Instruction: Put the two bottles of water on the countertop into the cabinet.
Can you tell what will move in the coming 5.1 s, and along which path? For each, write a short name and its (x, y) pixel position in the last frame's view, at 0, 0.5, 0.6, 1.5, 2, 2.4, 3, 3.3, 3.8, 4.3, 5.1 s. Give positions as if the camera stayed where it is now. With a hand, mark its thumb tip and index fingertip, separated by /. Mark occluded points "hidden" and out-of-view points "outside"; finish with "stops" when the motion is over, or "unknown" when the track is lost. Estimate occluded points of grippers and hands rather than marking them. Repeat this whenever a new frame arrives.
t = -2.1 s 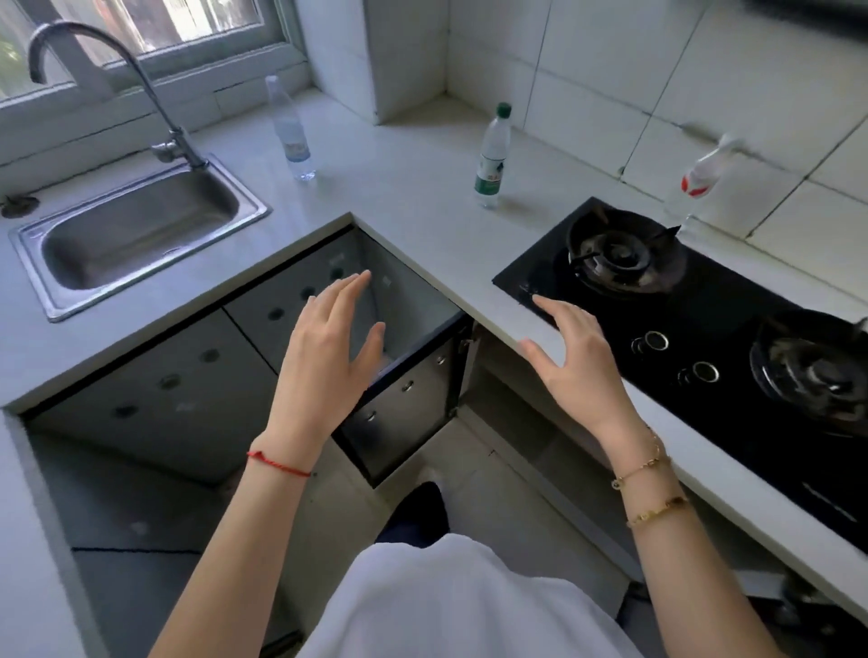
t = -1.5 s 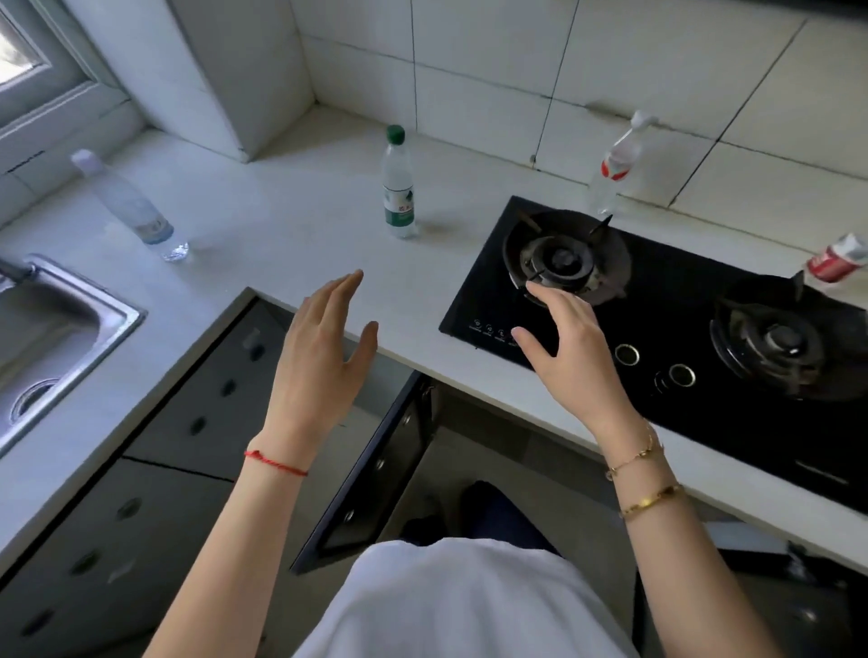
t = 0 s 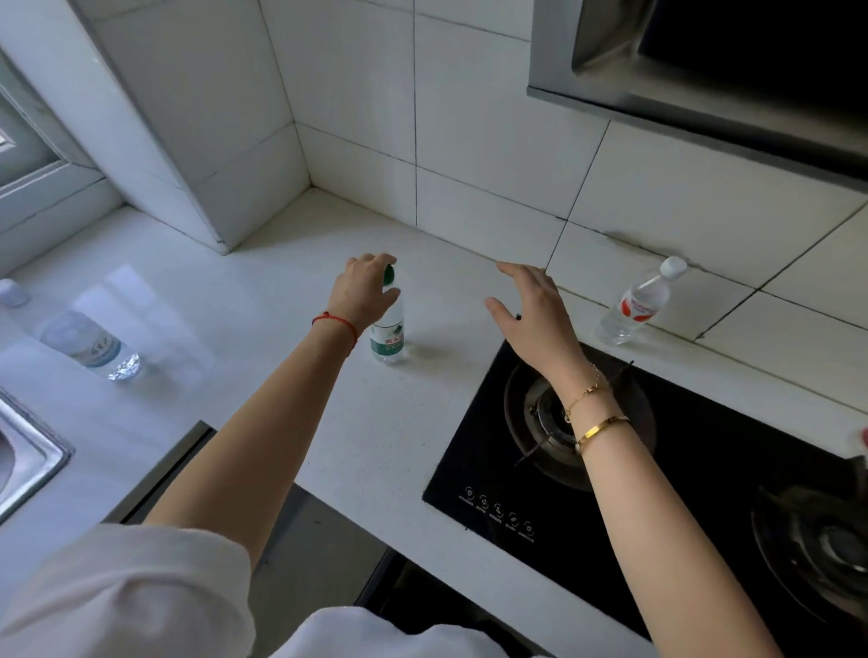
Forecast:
green-capped water bottle: (388, 320) (436, 317) (452, 318) (491, 384) outside outside outside (445, 603) (445, 551) stops
white-capped water bottle with red label: (640, 303) (640, 303) (629, 319) (656, 327) (607, 632) outside outside (475, 611) (469, 558) (467, 554) (469, 567)
left hand: (394, 289)/(389, 261) (434, 292)/(439, 272) (450, 292)/(459, 272) (492, 365)/(503, 337) outside/(484, 634) outside outside/(441, 654) (438, 606)/(446, 589) (441, 549)/(448, 537) (452, 543)/(455, 532) (431, 622)/(438, 595)
right hand: (491, 298)/(501, 263) (616, 282)/(638, 251) (642, 281)/(665, 251) (701, 317)/(707, 298) outside outside outside (482, 625)/(480, 604) (473, 563)/(474, 551) (467, 555)/(473, 543) (475, 635)/(482, 608)

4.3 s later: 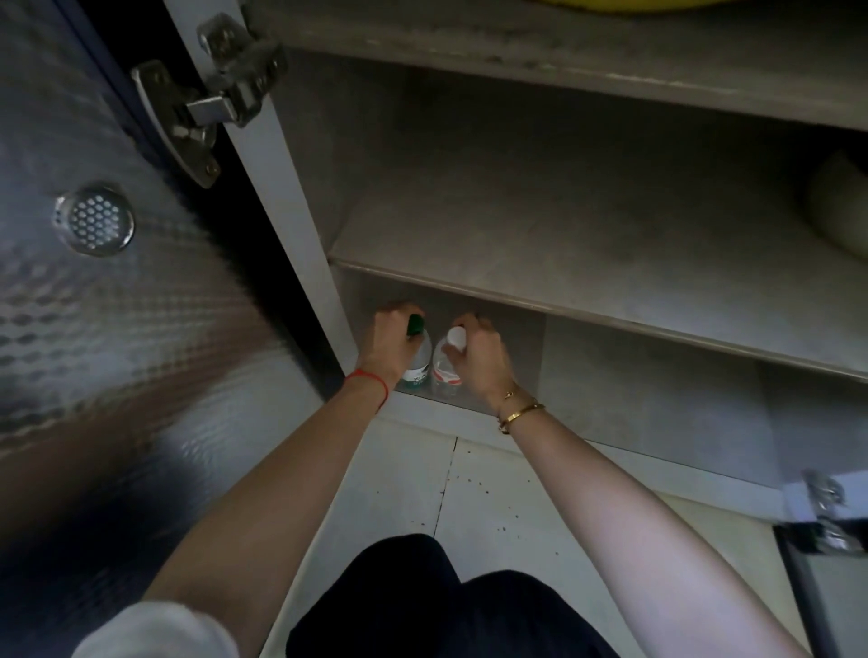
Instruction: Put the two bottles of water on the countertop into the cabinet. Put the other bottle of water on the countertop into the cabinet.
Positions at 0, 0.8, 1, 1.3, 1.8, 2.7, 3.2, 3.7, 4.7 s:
left hand: (417, 339)/(418, 321) (362, 359)/(371, 299) (133, 344)/(178, 100) unknown
right hand: (449, 350)/(454, 329) (493, 354)/(496, 298) (648, 280)/(638, 130) unknown

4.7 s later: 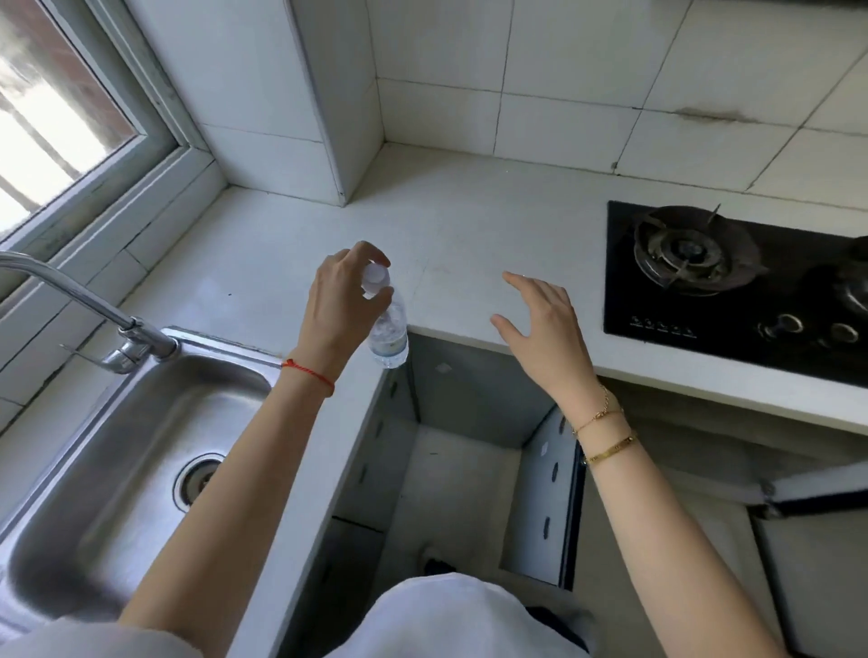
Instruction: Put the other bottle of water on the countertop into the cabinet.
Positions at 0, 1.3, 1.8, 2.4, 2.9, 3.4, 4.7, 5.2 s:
water bottle with pale blue label: (385, 320) outside outside outside outside outside (764, 474) (651, 459)
red-capped water bottle: outside outside outside outside outside outside (802, 483) (670, 459)
left hand: (385, 290)/(382, 268) outside outside outside outside outside (814, 474)/(821, 457) (670, 458)/(669, 446)
right hand: (496, 313)/(509, 271) outside outside outside outside outside (856, 486)/(849, 467) (695, 460)/(689, 444)

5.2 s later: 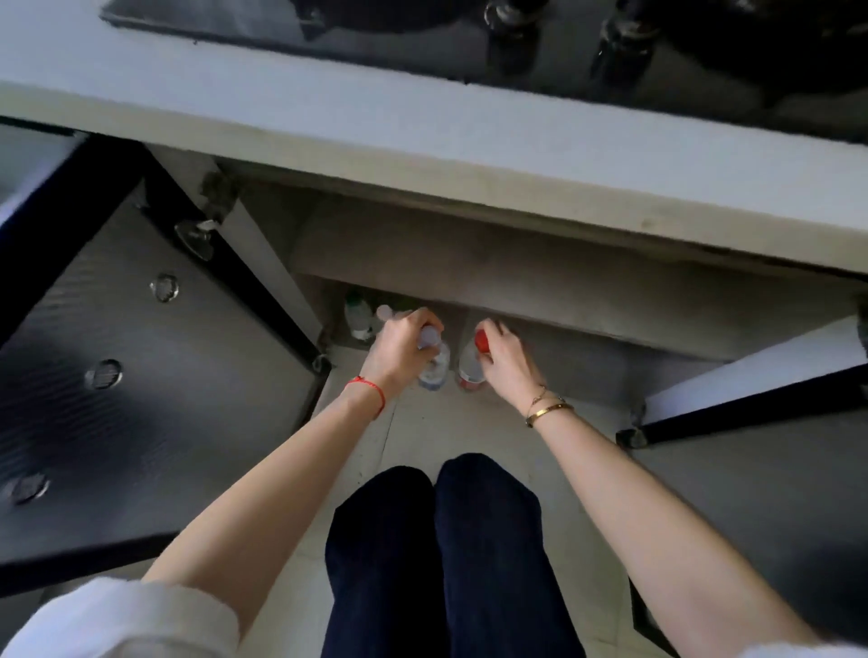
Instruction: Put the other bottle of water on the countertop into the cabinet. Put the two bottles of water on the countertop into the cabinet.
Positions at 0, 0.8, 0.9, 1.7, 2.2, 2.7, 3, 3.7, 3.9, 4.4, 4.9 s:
water bottle with pale blue label: (433, 360) (435, 340) stops
red-capped water bottle: (473, 361) (460, 345) (460, 346) (470, 347) stops
left hand: (433, 350)/(434, 330) (434, 332)/(438, 320) (436, 331)/(439, 319) (411, 347)/(412, 318) (242, 306)/(278, 147) unknown
right hand: (484, 355)/(479, 329) (465, 337)/(465, 325) (466, 336)/(467, 323) (469, 347)/(487, 307) (664, 291)/(723, 141) unknown

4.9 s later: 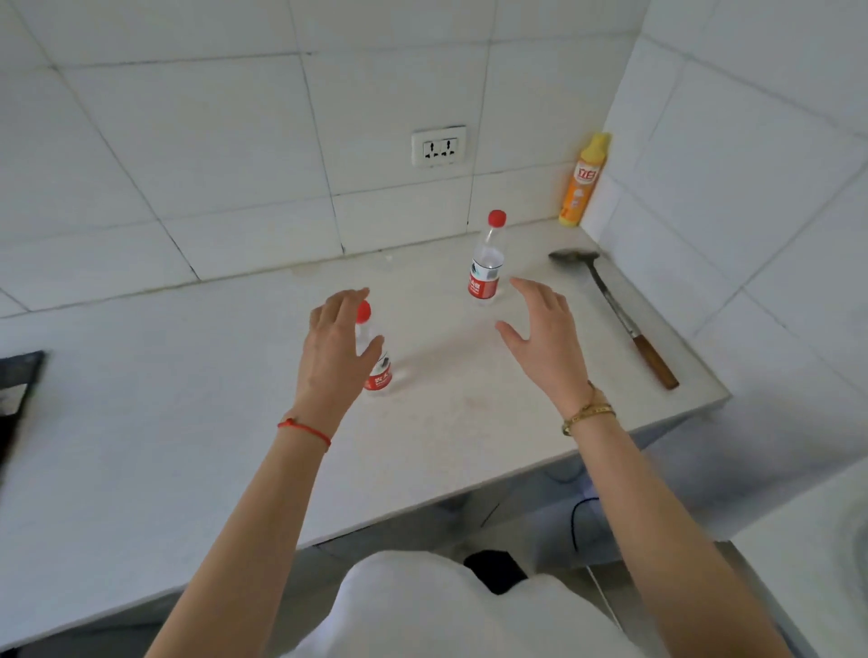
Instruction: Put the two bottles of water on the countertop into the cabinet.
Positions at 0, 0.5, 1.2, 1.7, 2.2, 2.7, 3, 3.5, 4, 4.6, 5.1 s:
red-capped water bottle: (373, 353) (372, 350) (366, 362) (286, 585) outside hidden hidden hidden outside outside (55, 636)
red-capped water bottle: (487, 258) (485, 261) (465, 284) (361, 469) outside outside hidden outside outside outside (67, 634)
left hand: (376, 338)/(366, 292) (367, 313)/(361, 291) (363, 351)/(359, 326) (269, 612)/(248, 578) unknown
right hand: (501, 325)/(515, 285) (491, 230)/(491, 203) (475, 253)/(467, 242) (354, 455)/(330, 439) outside unknown

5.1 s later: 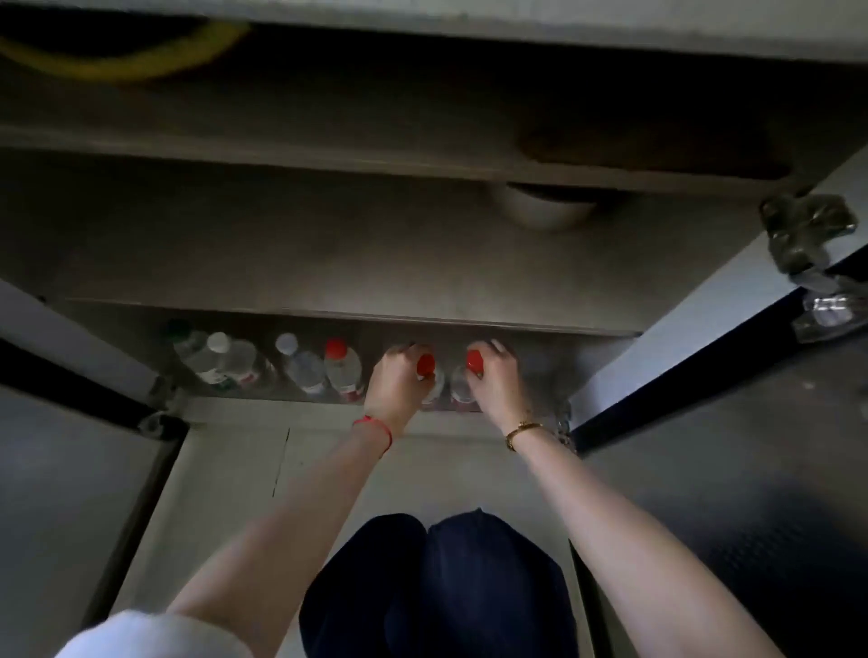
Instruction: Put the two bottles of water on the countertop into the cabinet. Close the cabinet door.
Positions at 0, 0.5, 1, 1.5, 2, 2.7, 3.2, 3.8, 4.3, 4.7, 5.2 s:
grey cabinet door with black frame: (68, 495) (68, 495) (68, 495) (68, 495) (68, 495) (68, 495) hidden hidden hidden outside outside
left hand: (424, 381)/(431, 361) (431, 362)/(438, 340) (403, 376)/(405, 340) unknown
right hand: (468, 371)/(470, 351) (464, 358)/(467, 338) (456, 377)/(465, 347) (218, 331)/(310, 158) unknown

